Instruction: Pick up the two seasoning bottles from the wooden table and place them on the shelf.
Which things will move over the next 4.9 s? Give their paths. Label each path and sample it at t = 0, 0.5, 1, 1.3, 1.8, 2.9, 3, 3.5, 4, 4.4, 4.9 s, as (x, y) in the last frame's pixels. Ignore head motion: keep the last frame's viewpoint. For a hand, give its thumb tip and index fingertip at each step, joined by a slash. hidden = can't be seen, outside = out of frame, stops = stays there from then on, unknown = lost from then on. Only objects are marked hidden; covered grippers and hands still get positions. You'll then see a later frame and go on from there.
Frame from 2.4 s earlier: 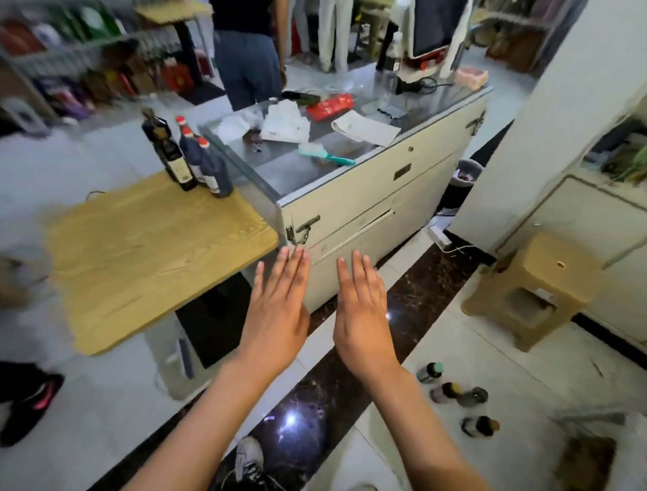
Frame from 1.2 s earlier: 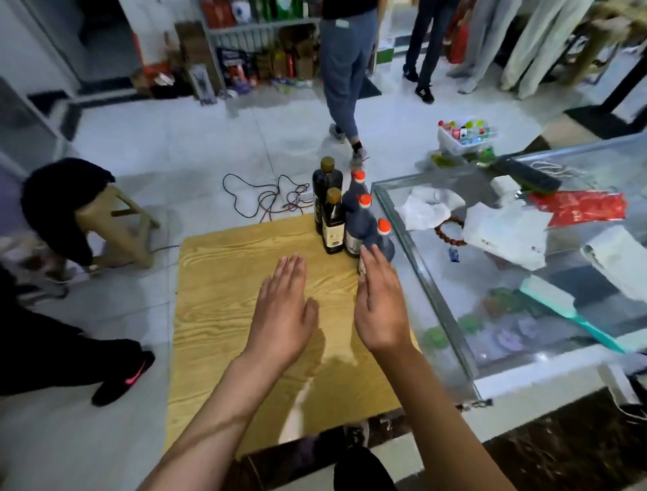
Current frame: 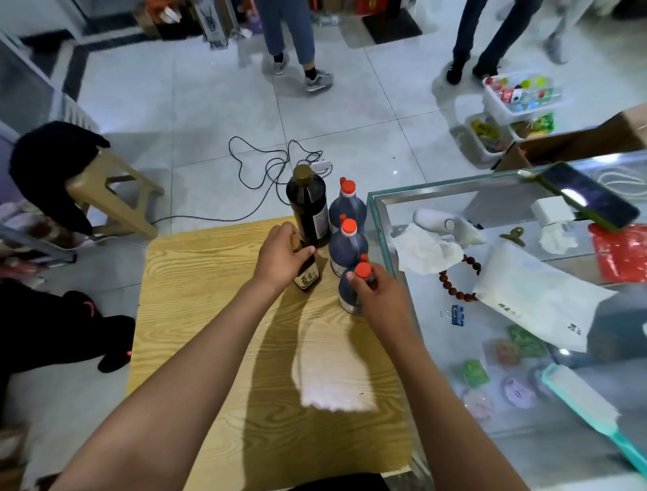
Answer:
small dark soy sauce bottle with gold cap and cream label: (304, 267) (308, 284) (300, 345) (284, 423) outside hidden hidden hidden hidden hidden hidden
vinegar jug with red cap and handle: (353, 288) (350, 297) (353, 372) outside outside hidden hidden hidden hidden hidden hidden
left hand: (313, 247)/(297, 241) (323, 271)/(308, 267) (299, 335)/(284, 328) (291, 447)/(272, 434) outside unknown
right hand: (352, 272)/(356, 279) (345, 279)/(348, 282) (349, 359)/(351, 351) outside unknown

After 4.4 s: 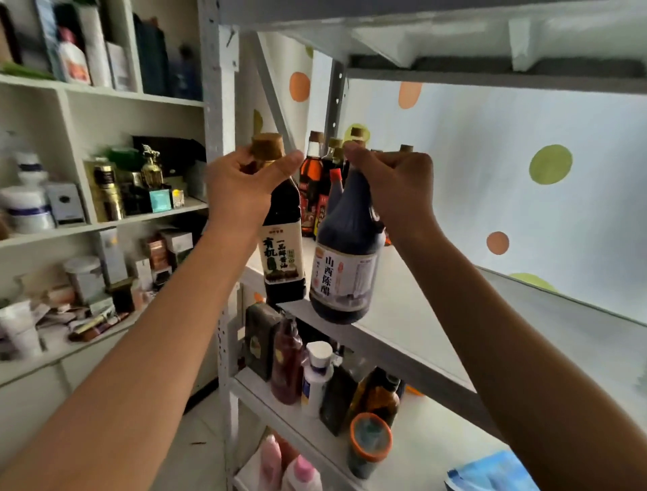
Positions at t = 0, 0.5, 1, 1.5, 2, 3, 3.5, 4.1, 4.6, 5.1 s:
small dark soy sauce bottle with gold cap and cream label: (280, 229) (287, 201) (292, 202) (293, 202) (290, 203) (290, 203) (290, 203) hidden hidden hidden
vinegar jug with red cap and handle: (347, 251) (345, 212) (326, 205) (322, 208) (321, 207) (321, 207) hidden hidden hidden hidden
left hand: (300, 151)/(285, 151) (311, 149)/(303, 141) (311, 151)/(304, 145) (306, 158)/(295, 151) (289, 203)/(280, 169) outside unknown
right hand: (348, 142)/(352, 177) (345, 138)/(352, 167) (325, 141)/(333, 167) (319, 149)/(328, 171) (332, 176)/(347, 164) outside outside unknown

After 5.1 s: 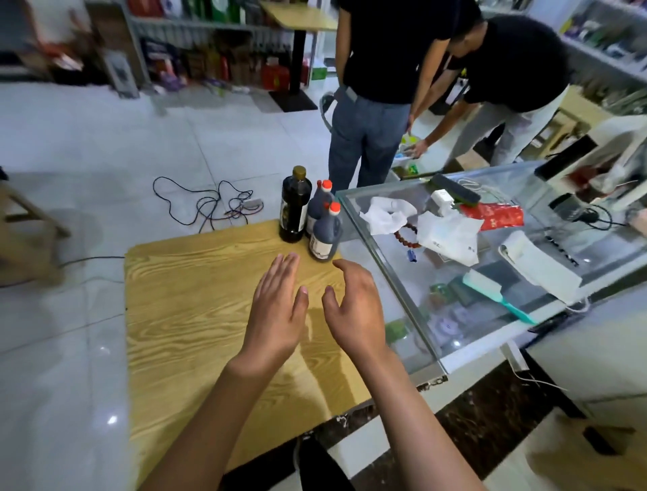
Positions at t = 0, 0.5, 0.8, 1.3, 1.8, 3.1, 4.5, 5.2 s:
large dark soy sauce bottle with gold cap: (294, 206) (294, 206) (294, 203) (299, 213) (303, 217) (394, 397) hidden hidden
vinegar jug with red cap and handle: (326, 233) (326, 233) (323, 229) (322, 234) (323, 234) (446, 423) hidden hidden
left hand: (304, 284)/(297, 252) (303, 209)/(279, 192) (307, 189)/(299, 173) (319, 191)/(300, 184) (323, 209)/(307, 194) (454, 420)/(419, 346) unknown
right hand: (330, 287)/(335, 263) (335, 219)/(355, 206) (325, 209)/(335, 210) (321, 215)/(328, 222) (322, 212)/(329, 225) (468, 388)/(475, 385) unknown

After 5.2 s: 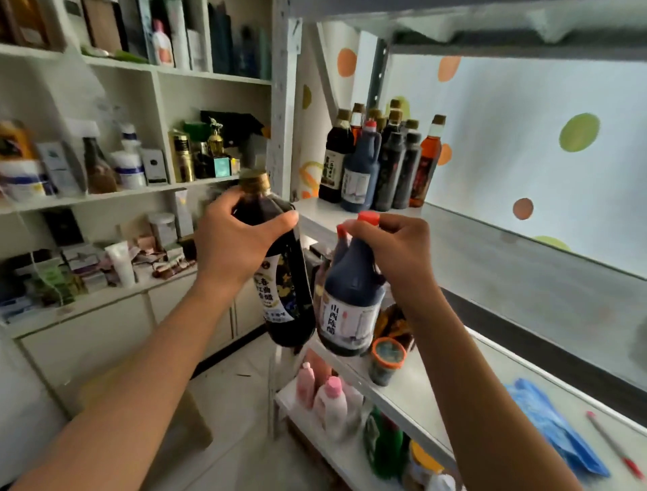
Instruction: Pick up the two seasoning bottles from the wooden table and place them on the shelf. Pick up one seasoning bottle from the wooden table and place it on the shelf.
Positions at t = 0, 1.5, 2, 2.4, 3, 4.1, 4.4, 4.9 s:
large dark soy sauce bottle with gold cap: (276, 265) (319, 158) (320, 155) (319, 150) stops
vinegar jug with red cap and handle: (353, 291) (350, 179) (348, 180) (350, 175) stops
left hand: (297, 210)/(271, 198) (346, 118)/(328, 107) (330, 131)/(310, 106) (331, 189)/(325, 151) (324, 321)/(314, 277) unknown
right hand: (344, 224)/(350, 229) (353, 126)/(359, 142) (346, 129)/(358, 133) (346, 188)/(370, 167) (356, 345)/(360, 302) unknown

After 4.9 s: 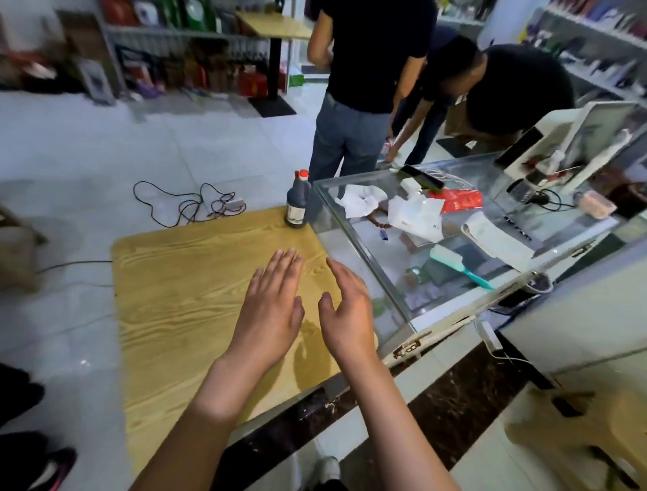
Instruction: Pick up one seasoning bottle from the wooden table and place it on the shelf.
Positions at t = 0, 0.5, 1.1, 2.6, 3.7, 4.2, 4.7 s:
vinegar jug with red cap and handle: (298, 199) (298, 199) (297, 200) (554, 458) hidden hidden hidden
left hand: (298, 297)/(298, 256) (303, 217)/(299, 184) (302, 208)/(296, 183) (489, 441)/(519, 384) unknown
right hand: (325, 295)/(327, 259) (312, 199)/(316, 184) (299, 181)/(301, 185) (635, 478)/outside unknown

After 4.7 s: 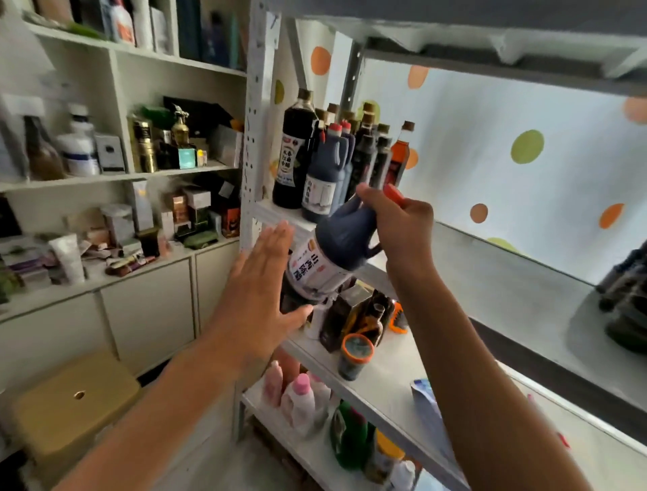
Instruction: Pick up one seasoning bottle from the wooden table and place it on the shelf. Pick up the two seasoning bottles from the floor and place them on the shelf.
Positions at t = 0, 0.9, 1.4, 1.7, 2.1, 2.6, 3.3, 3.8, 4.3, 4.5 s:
vinegar jug with red cap and handle: (337, 246) (428, 181) (417, 183) (417, 182) (419, 181) (419, 181) hidden hidden hidden hidden
left hand: (313, 310)/(288, 221) (402, 219)/(396, 188) (388, 224)/(383, 205) (391, 224)/(387, 205) (383, 221)/(378, 194) (281, 243)/(264, 203) (179, 324)/(149, 290) (164, 435)/(139, 414) outside outside
right hand: (360, 187)/(361, 205) (432, 137)/(441, 148) (417, 142)/(425, 152) (421, 144)/(429, 162) (404, 177)/(416, 177) (288, 205)/(303, 208) (176, 311)/(168, 281) (185, 416)/(175, 399) outside outside

